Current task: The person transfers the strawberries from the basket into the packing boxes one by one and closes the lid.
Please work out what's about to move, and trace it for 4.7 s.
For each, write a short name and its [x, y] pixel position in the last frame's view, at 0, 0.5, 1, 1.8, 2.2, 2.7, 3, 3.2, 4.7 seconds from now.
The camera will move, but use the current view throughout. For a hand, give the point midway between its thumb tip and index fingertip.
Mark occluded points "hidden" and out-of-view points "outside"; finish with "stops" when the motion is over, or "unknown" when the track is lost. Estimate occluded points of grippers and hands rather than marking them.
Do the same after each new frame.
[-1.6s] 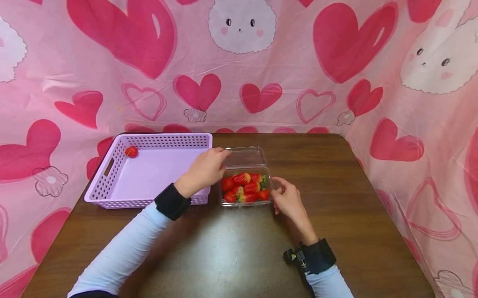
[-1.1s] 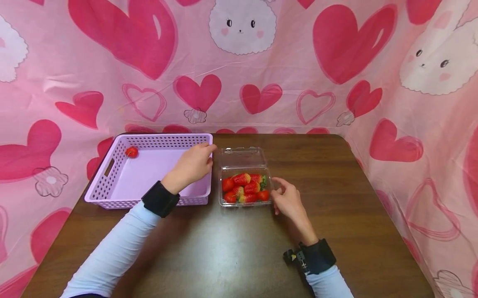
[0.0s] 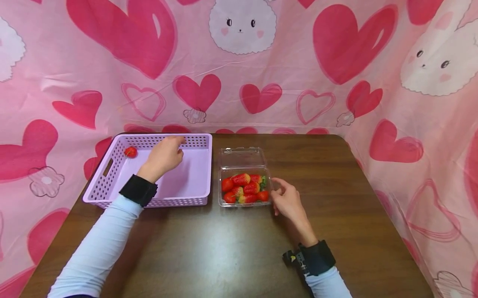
red strawberry: [131, 152] [131, 152] [131, 152] hidden hidden hidden hidden [140, 152] [147, 154]
left hand: [180, 146] [167, 146] [156, 148] [137, 155] [136, 158] [133, 154] [134, 154] [134, 155] [145, 157]

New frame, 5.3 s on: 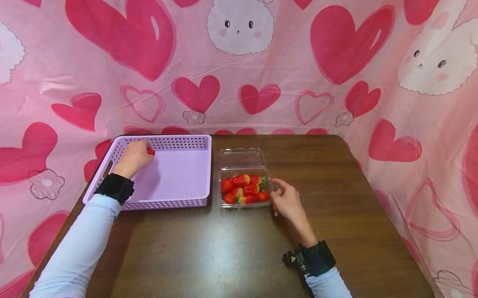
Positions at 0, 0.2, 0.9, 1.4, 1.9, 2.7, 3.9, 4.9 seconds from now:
red strawberry: [150, 152] [152, 152] [161, 154] [167, 156] [173, 161] [191, 167] [209, 176] [232, 189]
left hand: [147, 154] [150, 153] [159, 154] [164, 156] [171, 160] [188, 167] [210, 177] [234, 190]

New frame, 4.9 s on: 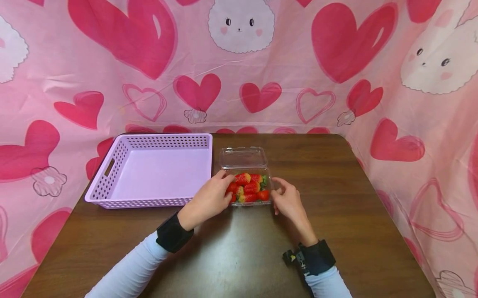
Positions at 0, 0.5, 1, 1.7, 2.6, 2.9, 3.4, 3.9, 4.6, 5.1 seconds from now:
red strawberry: [232, 187] [238, 189] [241, 190] [248, 194] stops
clear plastic clamshell box: [246, 184] [246, 184] [246, 184] [246, 184] [252, 188] stops
left hand: [234, 189] [241, 192] [244, 192] [235, 183] [224, 180] [227, 178] [229, 177] [228, 177] [228, 149] [229, 163]
right hand: [273, 187] [273, 187] [273, 187] [273, 187] [280, 194] [284, 187] [276, 171] [275, 171] [276, 171] [286, 174]

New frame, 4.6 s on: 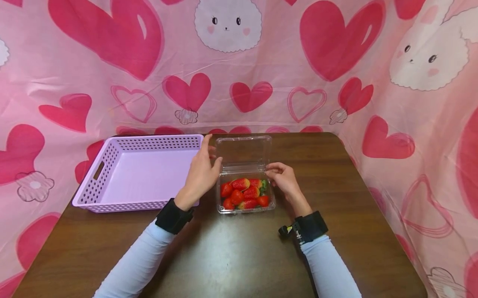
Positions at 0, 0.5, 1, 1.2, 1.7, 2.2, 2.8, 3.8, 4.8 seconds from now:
left hand: [217, 149] [218, 164] [221, 199] [222, 208] [219, 211] [217, 206] stops
right hand: [267, 170] [277, 173] [279, 191] [277, 196] [274, 205] [273, 203] stops

